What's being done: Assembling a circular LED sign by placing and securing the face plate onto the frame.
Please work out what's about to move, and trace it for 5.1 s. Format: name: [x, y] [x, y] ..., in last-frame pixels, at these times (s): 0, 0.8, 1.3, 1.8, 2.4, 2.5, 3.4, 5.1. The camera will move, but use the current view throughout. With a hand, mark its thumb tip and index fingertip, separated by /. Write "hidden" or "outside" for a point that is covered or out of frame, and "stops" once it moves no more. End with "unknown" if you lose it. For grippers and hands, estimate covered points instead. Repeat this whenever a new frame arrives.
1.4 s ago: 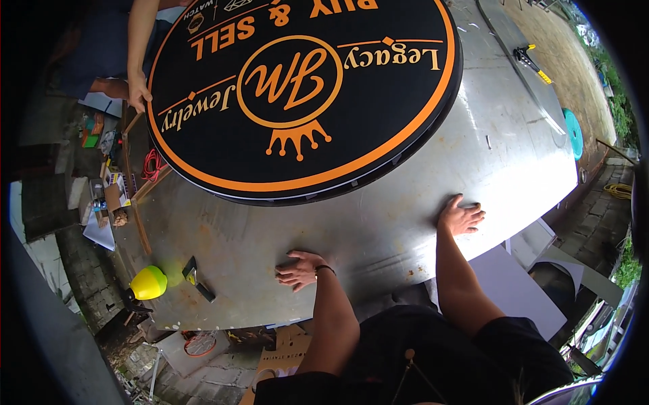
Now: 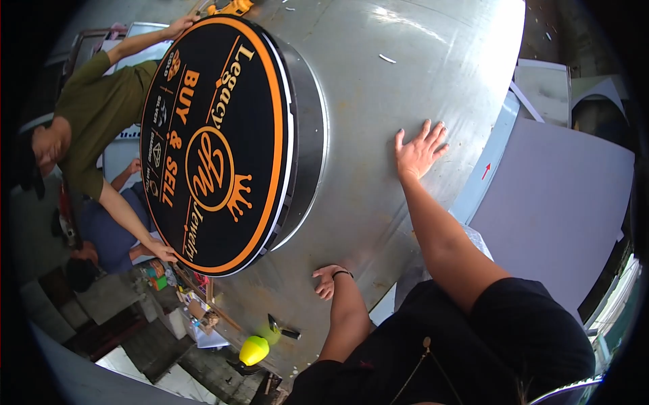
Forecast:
right hand: [405, 132]/[431, 121] [384, 132]/[411, 118] [402, 127]/[429, 117] [414, 129]/[439, 120] stops

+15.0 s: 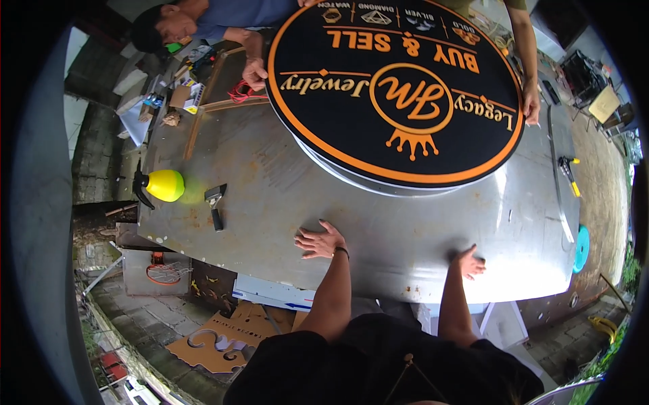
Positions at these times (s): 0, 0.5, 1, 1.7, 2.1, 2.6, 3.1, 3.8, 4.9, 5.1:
left hand: [319, 219]/[300, 230] [320, 139]/[330, 133] [312, 133]/[328, 137] [344, 143]/[340, 149] [340, 147]/[322, 154] [347, 147]/[312, 151] [354, 153]/[310, 150] [349, 151]/[319, 143] [358, 158]/[316, 151] [354, 156]/[318, 146]
right hand: [479, 243]/[488, 258] [485, 152]/[472, 147] [483, 148]/[471, 149] [497, 155]/[484, 170] [492, 159]/[478, 174] [483, 163]/[475, 166] [478, 173]/[475, 171] [477, 173]/[473, 168] [476, 191]/[466, 180] [469, 212]/[459, 201]

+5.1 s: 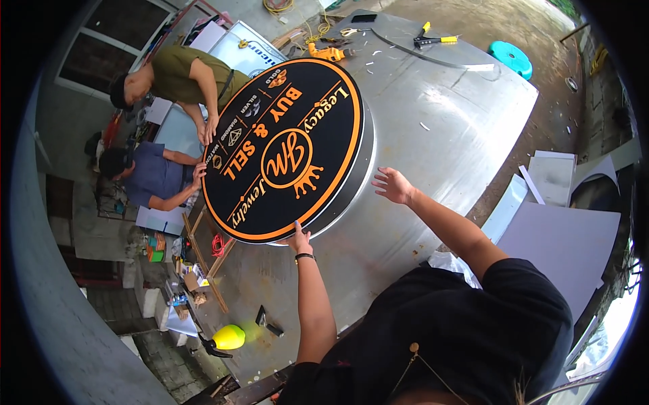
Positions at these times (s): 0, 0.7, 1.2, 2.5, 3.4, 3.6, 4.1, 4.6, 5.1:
left hand: [298, 221]/[280, 237] [294, 225]/[273, 243] [298, 224]/[278, 241] [251, 234]/[245, 239] [313, 254]/[290, 262] [336, 269]/[305, 264] [321, 269]/[304, 262] [332, 269]/[303, 262] [320, 268]/[304, 263]
right hand: [381, 169]/[376, 168] [403, 178]/[397, 175] [342, 148]/[365, 130] [355, 141]/[377, 123] [347, 144]/[372, 125] [347, 140]/[373, 122] [350, 133]/[373, 123] stops

